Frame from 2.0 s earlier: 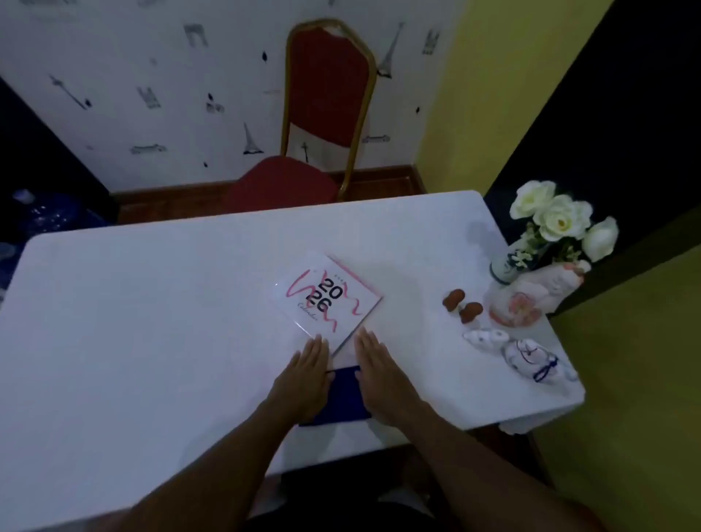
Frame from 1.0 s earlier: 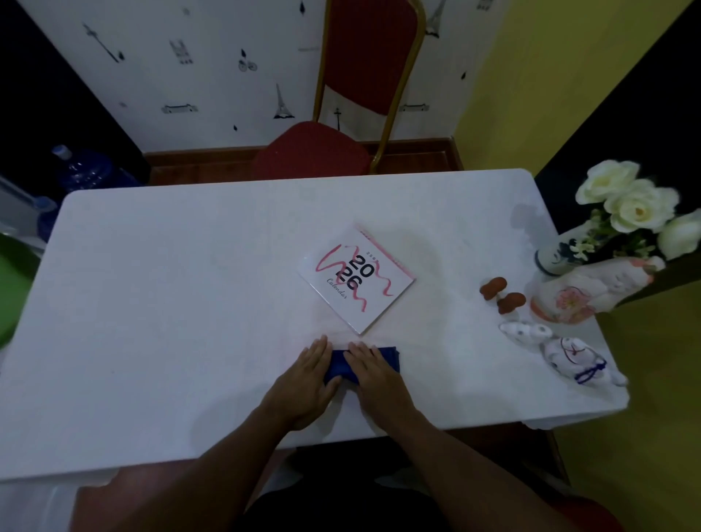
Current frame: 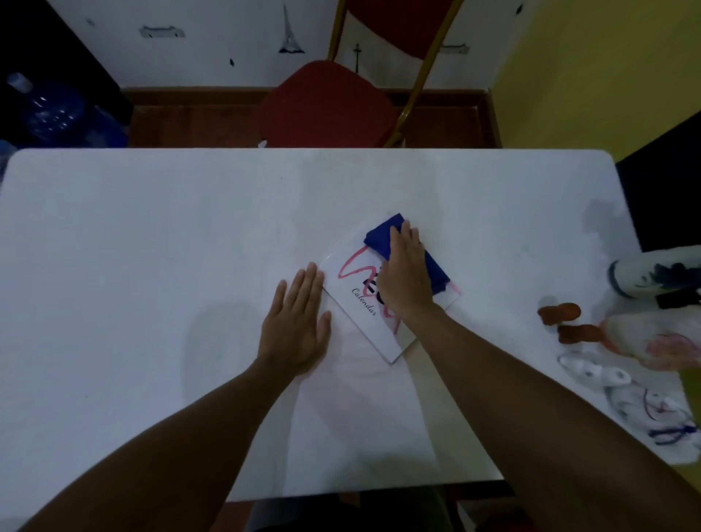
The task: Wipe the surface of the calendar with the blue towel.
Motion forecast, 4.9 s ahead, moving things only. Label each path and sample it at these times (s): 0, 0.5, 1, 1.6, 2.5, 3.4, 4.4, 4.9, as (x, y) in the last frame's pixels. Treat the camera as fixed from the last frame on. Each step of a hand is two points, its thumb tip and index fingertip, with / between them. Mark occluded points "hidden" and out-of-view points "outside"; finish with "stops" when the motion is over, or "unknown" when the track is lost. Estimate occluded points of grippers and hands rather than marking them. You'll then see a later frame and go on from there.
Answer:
blue towel: (407, 253) (382, 259) (393, 321) (380, 274) (387, 312) (414, 275) (374, 286) (408, 262)
right hand: (387, 261)/(397, 227) (354, 275)/(350, 239) (368, 343)/(357, 312) (353, 281)/(346, 257) (367, 330)/(353, 305) (389, 285)/(381, 258) (351, 303)/(340, 276) (383, 276)/(375, 250)

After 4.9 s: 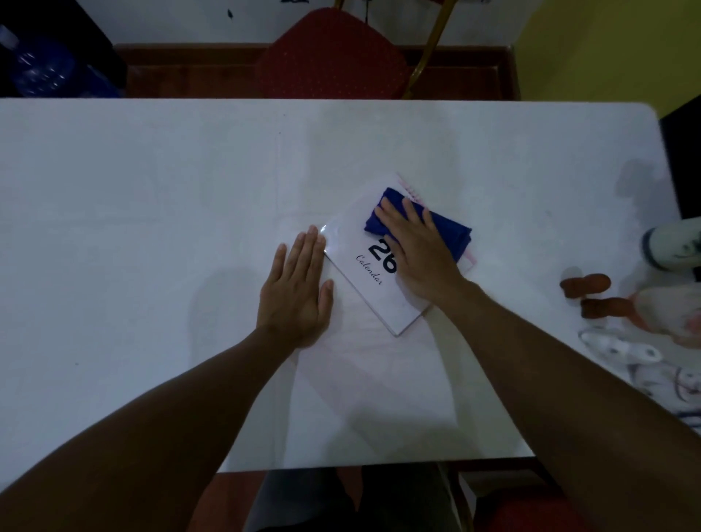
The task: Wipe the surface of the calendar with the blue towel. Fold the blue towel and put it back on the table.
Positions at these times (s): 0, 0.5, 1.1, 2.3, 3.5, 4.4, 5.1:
blue towel: (418, 227) (395, 326) (402, 260) (407, 300) (387, 227) (408, 334) (405, 346)
left hand: (327, 279)/(315, 237) (321, 276)/(308, 235) (327, 278)/(315, 237) (327, 279)/(314, 237) (327, 278)/(315, 237) (383, 318)/(387, 274) (369, 352)/(380, 326)
right hand: (390, 242)/(382, 214) (382, 334)/(360, 322) (370, 277)/(357, 248) (382, 322)/(361, 293) (360, 234)/(353, 203) (430, 329)/(437, 311) (443, 362)/(427, 337)

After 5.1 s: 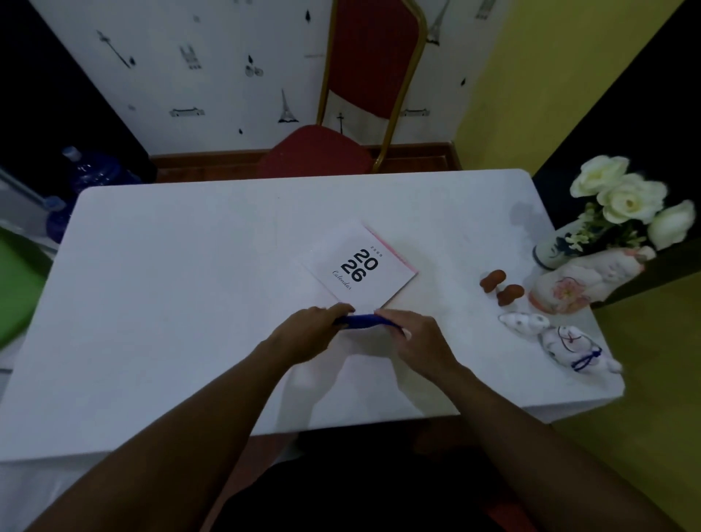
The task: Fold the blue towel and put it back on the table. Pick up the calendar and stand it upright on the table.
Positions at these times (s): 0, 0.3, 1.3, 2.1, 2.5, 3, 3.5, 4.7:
blue towel: (366, 321) (365, 366) stops
2026 desk calendar: (360, 267) (360, 267) (361, 267) (364, 270) (364, 250) (362, 258) (362, 265) (363, 266)
left hand: (341, 325)/(348, 310) (343, 383)/(347, 348) (328, 268)/(323, 249) (325, 268)/(317, 245) (324, 254)/(319, 247) (321, 262)/(318, 255) (307, 288)/(318, 271) (308, 295)/(314, 266)
right hand: (392, 328)/(379, 311) (378, 388)/(377, 356) (385, 304)/(386, 308) (387, 292)/(393, 279) (391, 258)/(413, 241) (389, 277)/(402, 248) (395, 289)/(394, 266) (413, 294)/(395, 274)

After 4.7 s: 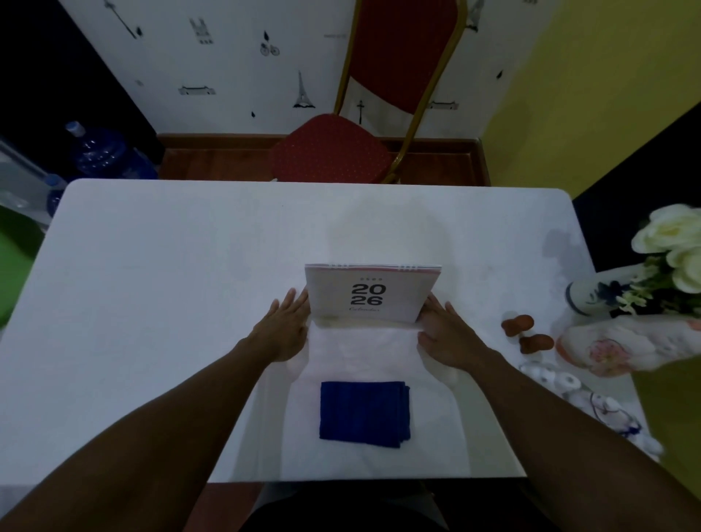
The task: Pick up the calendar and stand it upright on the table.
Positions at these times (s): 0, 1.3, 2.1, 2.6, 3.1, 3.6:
2026 desk calendar: (370, 294) (441, 262) (516, 270) (515, 269) (527, 274) (529, 274)
left hand: (306, 325)/(316, 290) (399, 293)/(393, 228) (479, 274)/(484, 222) (469, 272)/(474, 233) (483, 273)/(490, 232) (486, 275)/(494, 232)
right hand: (425, 333)/(406, 305) (480, 299)/(495, 255) (551, 318)/(568, 280) (548, 327)/(568, 292) (546, 330)/(574, 304) (548, 332)/(576, 305)

